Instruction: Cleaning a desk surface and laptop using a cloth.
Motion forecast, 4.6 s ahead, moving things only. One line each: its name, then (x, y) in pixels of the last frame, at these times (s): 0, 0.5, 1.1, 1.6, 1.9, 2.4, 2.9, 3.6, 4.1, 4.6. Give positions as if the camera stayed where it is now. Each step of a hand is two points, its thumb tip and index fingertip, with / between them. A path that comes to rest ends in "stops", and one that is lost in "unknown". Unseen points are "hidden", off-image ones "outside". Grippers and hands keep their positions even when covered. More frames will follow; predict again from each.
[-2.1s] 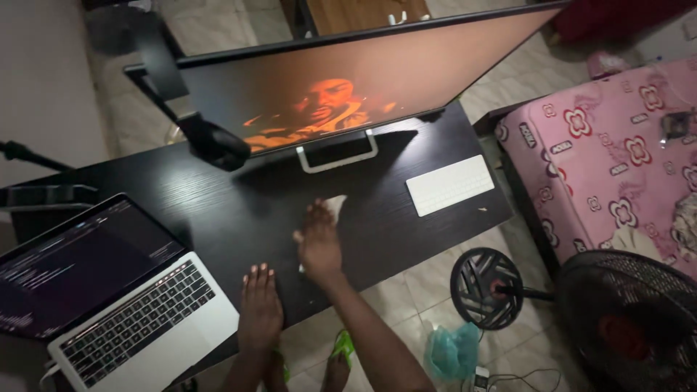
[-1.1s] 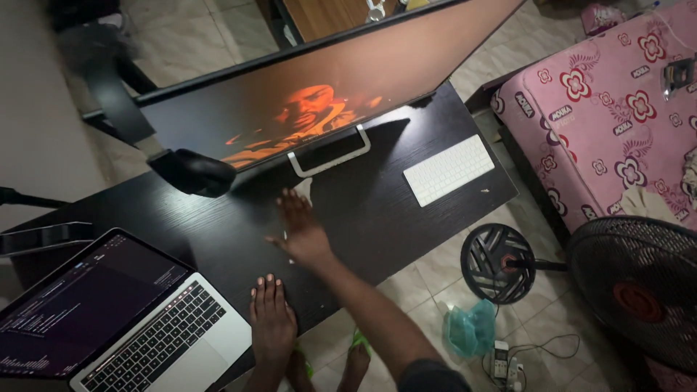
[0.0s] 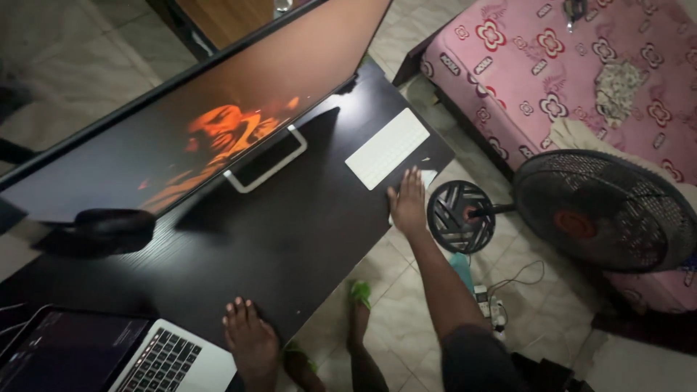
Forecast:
white cloth wipe: (419, 187) (435, 177) (449, 149) (438, 187) (459, 165) (425, 182) (447, 162) (448, 147) (329, 136) (393, 106)
white wireless keyboard: (387, 148) (387, 148) (387, 148) (387, 148) (387, 148) (387, 148) (393, 151) (349, 231) (361, 224) (361, 224)
left hand: (261, 321)/(247, 303) (255, 327)/(238, 311) (306, 298)/(259, 280) (292, 310)/(257, 281) (296, 319)/(258, 301) (303, 283)/(277, 274) (385, 191)/(354, 151) (336, 274)/(318, 223) (319, 242)/(299, 224) (263, 211)/(230, 221)
right hand: (388, 190)/(406, 171) (401, 166)/(426, 156) (420, 142)/(447, 133) (405, 186)/(428, 172) (429, 155)/(455, 148) (390, 187)/(414, 172) (411, 167)/(433, 150) (408, 149)/(431, 134) (314, 169)/(312, 142) (390, 107)/(396, 84)

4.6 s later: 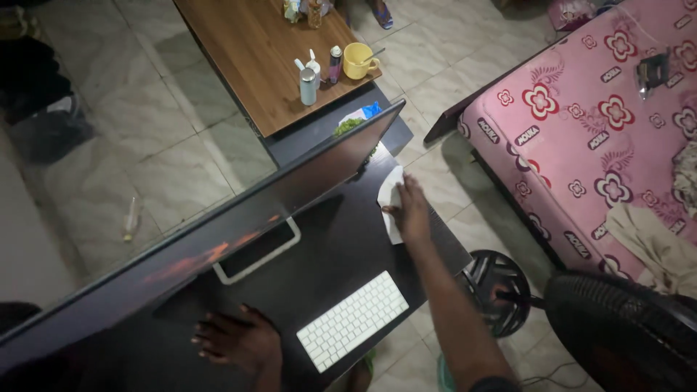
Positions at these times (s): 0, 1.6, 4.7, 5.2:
white cloth wipe: (391, 203) (386, 192) (294, 178) (310, 170)
right hand: (388, 202)/(397, 179) (355, 206)/(377, 183) (287, 209)/(280, 190) (301, 198)/(296, 176)

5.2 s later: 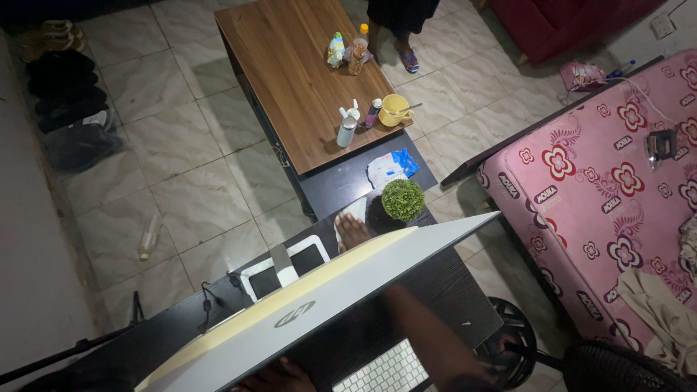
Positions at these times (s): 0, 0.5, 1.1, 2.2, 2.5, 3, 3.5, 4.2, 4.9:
white cloth wipe: (353, 213) (386, 228) (425, 246) (360, 270) (431, 245) (395, 251) (383, 261) (381, 254) (373, 256)
right hand: (341, 242)/(338, 219) (358, 284)/(358, 271) (422, 244)/(441, 231) (356, 296)/(363, 282) (413, 259)/(422, 239) (376, 275)/(375, 254) (370, 285)/(368, 265) (372, 252)/(373, 242) (374, 249)/(365, 248)

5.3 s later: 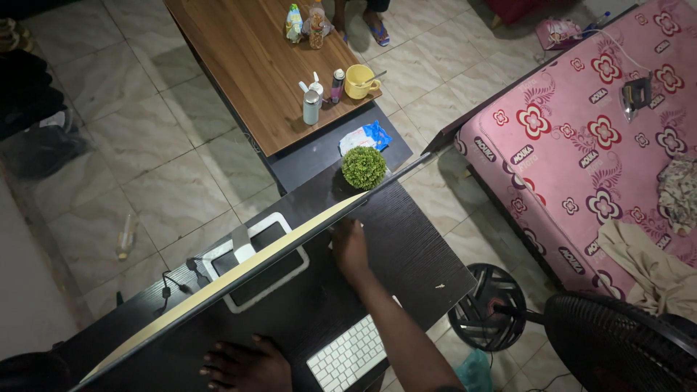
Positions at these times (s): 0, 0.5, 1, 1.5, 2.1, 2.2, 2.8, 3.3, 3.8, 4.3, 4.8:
white cloth wipe: (348, 232) (362, 256) (336, 241) (419, 229) (392, 233) (352, 240) (356, 247) (388, 239) (451, 295) (448, 284) (437, 294)
left hand: (256, 338)/(216, 346) (257, 338)/(217, 348) (258, 346)/(220, 354) (261, 341)/(225, 353) (262, 343)/(229, 356) (267, 347)/(232, 357) (263, 342)/(222, 352) (266, 343)/(228, 356) (270, 343)/(226, 355) (333, 372)/(294, 350) outside/(332, 358)
right hand: (336, 228)/(336, 220) (355, 268)/(354, 249) (331, 266)/(334, 238) (410, 238)/(419, 216) (376, 241)/(392, 223) (335, 260)/(347, 235) (336, 265)/(351, 234) (374, 253)/(394, 222) (435, 309)/(452, 280) (427, 292)/(450, 268) (418, 309)/(437, 276)

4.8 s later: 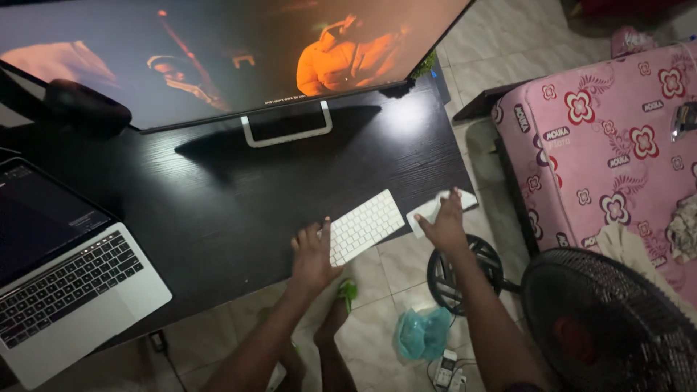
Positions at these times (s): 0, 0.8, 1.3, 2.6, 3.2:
white cloth wipe: (438, 209) (277, 236) (376, 163) (361, 190) (384, 153)
white wireless keyboard: (355, 230) (202, 254) (237, 262) (224, 259) (213, 275)
left hand: (342, 265)/(324, 219) (187, 256)/(217, 262) (218, 262)/(225, 270) (216, 264)/(222, 275) (203, 272)/(213, 286)
right hand: (416, 216)/(443, 195) (265, 258)/(264, 233) (355, 166)/(371, 144) (339, 208)/(345, 194) (381, 157)/(378, 148)

